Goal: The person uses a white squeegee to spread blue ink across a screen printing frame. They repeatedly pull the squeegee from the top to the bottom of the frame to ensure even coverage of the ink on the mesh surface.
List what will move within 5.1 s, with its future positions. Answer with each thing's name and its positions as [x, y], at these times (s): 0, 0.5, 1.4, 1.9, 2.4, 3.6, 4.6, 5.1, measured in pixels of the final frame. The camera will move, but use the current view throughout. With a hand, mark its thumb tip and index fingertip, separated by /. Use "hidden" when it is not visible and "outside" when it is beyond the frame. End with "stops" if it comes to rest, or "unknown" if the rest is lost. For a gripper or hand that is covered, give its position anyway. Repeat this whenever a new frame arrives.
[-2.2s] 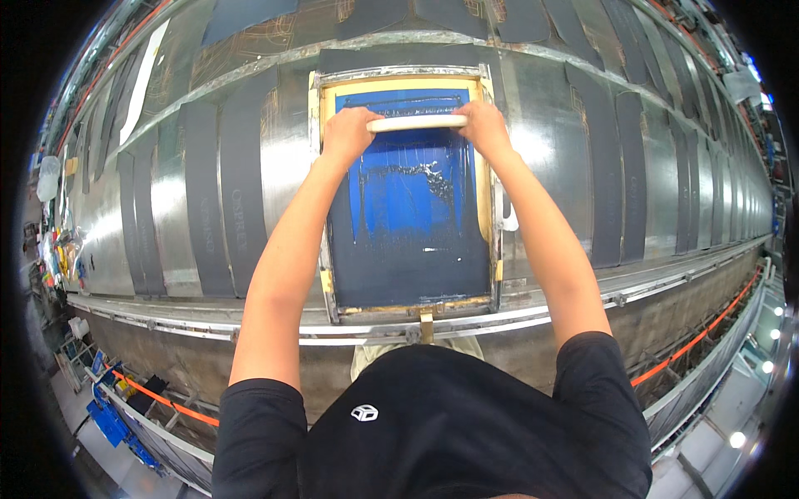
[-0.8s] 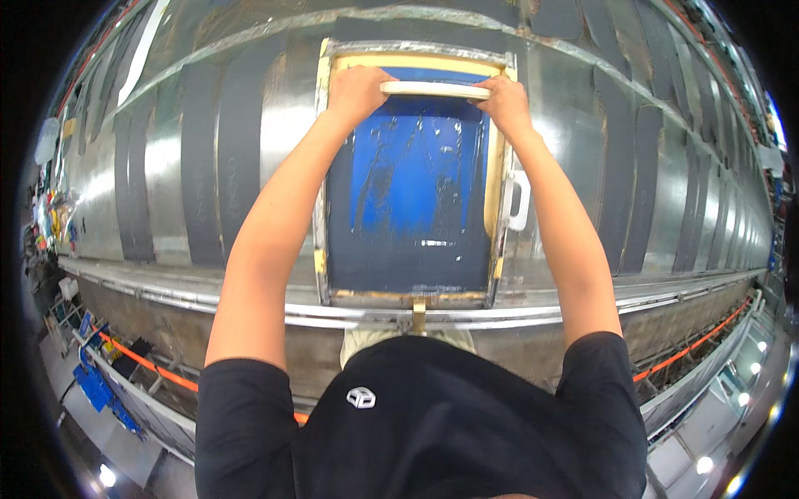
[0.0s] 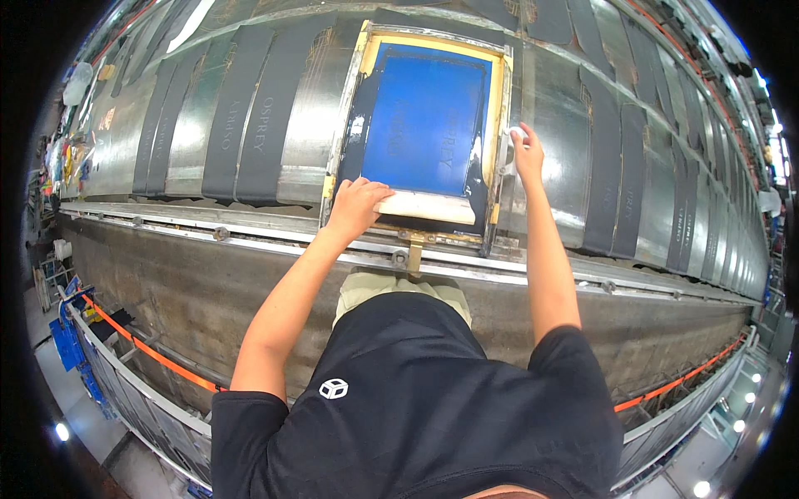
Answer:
white squeegee: [422, 207] [339, 205] [242, 208] [247, 195] [265, 74] [278, 68] [243, 178] [280, 62]
screen printing frame with blue mesh: [422, 131] [334, 126] [255, 129] [258, 132] stops
left hand: [374, 205]/[390, 192] [296, 214]/[309, 193] [209, 219]/[217, 200] [215, 201]/[225, 184] [240, 82]/[249, 73] [252, 74]/[258, 65] [217, 181]/[227, 169] [251, 70]/[260, 61]
right hand: [515, 133]/[521, 128] [440, 102]/[442, 103] [329, 105]/[333, 103] [335, 106]/[339, 103] [283, 75]/[288, 58] [303, 69]/[304, 60] [274, 184]/[265, 166] [306, 65]/[303, 53]

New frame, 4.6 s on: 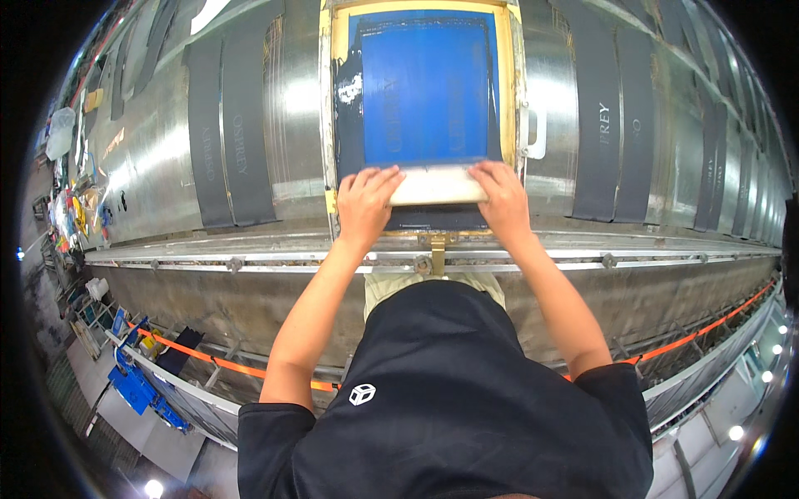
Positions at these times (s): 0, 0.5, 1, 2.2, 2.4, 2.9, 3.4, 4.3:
white squeegee: [434, 186] [434, 25] [435, 62] [379, 209] [289, 215] [247, 224] [252, 229] [236, 141]
screen printing frame with blue mesh: [424, 110] [424, 110] [424, 110] [351, 115] [268, 133] [242, 145] stops
left hand: [381, 191]/[401, 175] [384, 31]/[394, 19] [387, 59]/[399, 56] [338, 230]/[342, 203] [259, 236]/[261, 213] [222, 243]/[224, 224] [225, 240]/[227, 223] [211, 149]/[218, 139]
right hand: [484, 193]/[474, 172] [478, 34]/[470, 18] [479, 74]/[471, 55] [467, 70]/[466, 65] [352, 88]/[356, 83] [313, 99]/[317, 94] [310, 98]/[316, 93] [270, 143]/[257, 127]

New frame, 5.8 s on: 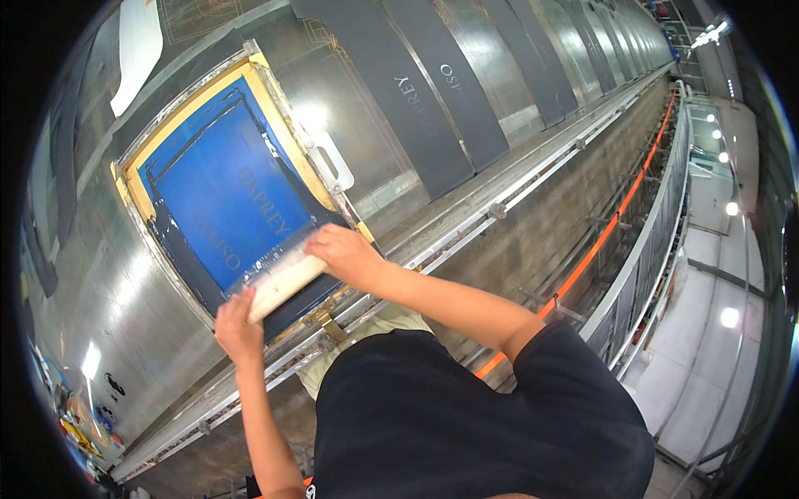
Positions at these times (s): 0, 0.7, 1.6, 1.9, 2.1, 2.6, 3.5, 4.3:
white squeegee: [283, 279] [201, 147] [240, 207] [300, 292] [301, 299] [290, 299] [259, 249] [278, 269]
left hand: [244, 315]/[249, 288] [172, 186]/[171, 164] [207, 241]/[207, 219] [268, 327]/[268, 304] [271, 333]/[271, 309] [272, 341]/[266, 324] [252, 256]/[228, 249] [264, 308]/[258, 283]
right hand: [325, 263]/[310, 251] [239, 124]/[227, 114] [279, 182]/[267, 171] [344, 272]/[325, 264] [347, 277]/[322, 269] [341, 289]/[317, 266] [300, 200]/[293, 175] [306, 116]/[304, 105]

